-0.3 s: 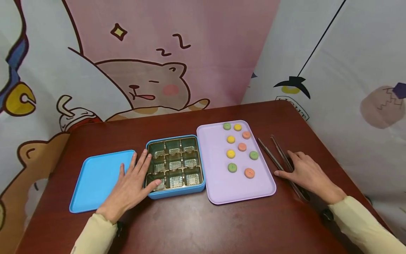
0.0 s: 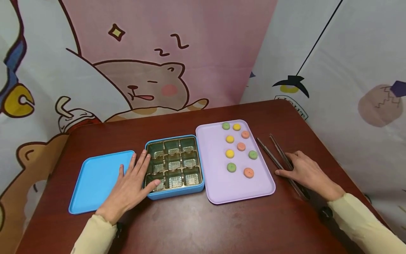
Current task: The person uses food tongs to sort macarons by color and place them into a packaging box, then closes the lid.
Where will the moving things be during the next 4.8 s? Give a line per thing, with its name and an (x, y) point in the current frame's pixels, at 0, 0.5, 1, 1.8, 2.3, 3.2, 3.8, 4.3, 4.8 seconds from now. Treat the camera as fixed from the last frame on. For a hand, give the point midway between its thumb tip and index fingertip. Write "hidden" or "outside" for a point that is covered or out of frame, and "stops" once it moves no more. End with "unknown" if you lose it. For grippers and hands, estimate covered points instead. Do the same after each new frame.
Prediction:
metal food tongs: (279, 162) (282, 156) (283, 151) (266, 152) (256, 156) (254, 156) (249, 155) (229, 159) (205, 168)
yellow macaron: (230, 153) (230, 153) (230, 153) (230, 153) (230, 153) (230, 153) (223, 150) (200, 157) (175, 170)
right hand: (288, 164) (291, 160) (297, 159) (280, 159) (271, 162) (268, 161) (263, 159) (240, 162) (218, 170)

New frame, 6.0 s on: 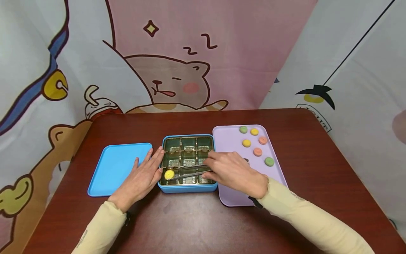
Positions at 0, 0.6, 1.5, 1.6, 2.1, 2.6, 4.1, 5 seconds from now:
metal food tongs: (195, 171) (200, 169) (257, 149) (259, 149) (271, 147) (277, 146) (273, 145) (264, 146)
yellow macaron: (246, 143) (246, 143) (246, 143) (246, 143) (246, 143) (246, 143) (247, 142) (237, 141)
right hand: (210, 175) (216, 170) (273, 157) (276, 157) (288, 155) (294, 153) (288, 151) (281, 153)

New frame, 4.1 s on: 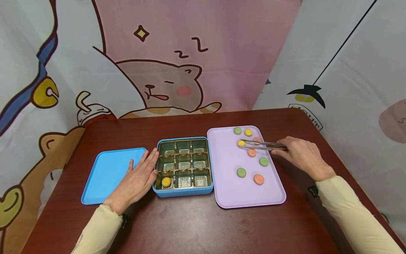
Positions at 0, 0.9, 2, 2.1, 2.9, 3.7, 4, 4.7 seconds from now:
metal food tongs: (266, 145) (257, 146) (230, 149) (226, 150) (201, 156) (192, 157) (192, 157) (198, 157)
yellow macaron: (241, 143) (231, 143) (199, 147) (195, 149) (173, 159) (166, 161) (166, 162) (167, 167)
right hand: (281, 150) (274, 153) (246, 153) (242, 154) (216, 157) (206, 158) (206, 158) (216, 158)

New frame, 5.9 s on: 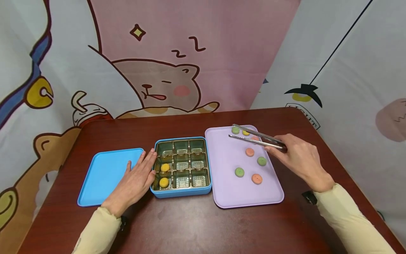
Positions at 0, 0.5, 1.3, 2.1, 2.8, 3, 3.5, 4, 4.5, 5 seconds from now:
metal food tongs: (259, 138) (268, 136) (269, 137) (267, 136) (268, 136) (266, 136) (254, 138) (240, 139) (220, 138) (200, 140)
yellow macaron: (246, 133) (246, 133) (246, 133) (246, 131) (246, 131) (244, 130) (228, 132) (212, 134) (190, 135) (173, 141)
right hand: (276, 146) (286, 143) (287, 143) (284, 142) (284, 143) (284, 143) (272, 144) (258, 144) (236, 142) (218, 145)

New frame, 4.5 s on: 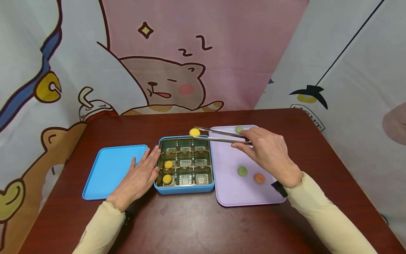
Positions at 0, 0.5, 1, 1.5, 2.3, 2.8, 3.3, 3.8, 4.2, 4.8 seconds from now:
metal food tongs: (224, 137) (205, 139) (197, 141) (194, 142) (223, 140) (251, 145) (264, 140) (263, 136) stops
yellow macaron: (195, 133) (178, 139) (171, 142) (171, 145) (170, 150) stops
right hand: (241, 141) (222, 144) (212, 143) (210, 146) (240, 144) (270, 152) (281, 148) (281, 143) (280, 141) (276, 140)

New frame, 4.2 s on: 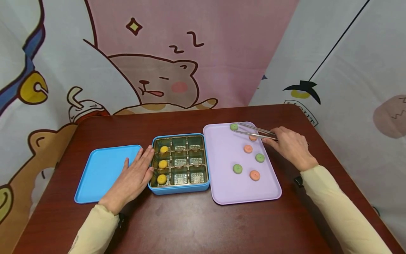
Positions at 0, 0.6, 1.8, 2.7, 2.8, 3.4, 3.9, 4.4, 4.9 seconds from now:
metal food tongs: (257, 133) (255, 132) (251, 137) (236, 150) (235, 152) (220, 164) (210, 171) (207, 173) (228, 164)
green macaron: (234, 127) (233, 127) (227, 132) (207, 146) (204, 148) (189, 163) (180, 173) (179, 179) (179, 179)
right hand: (274, 138) (270, 137) (268, 143) (253, 155) (252, 156) (237, 168) (226, 174) (223, 174) (245, 168)

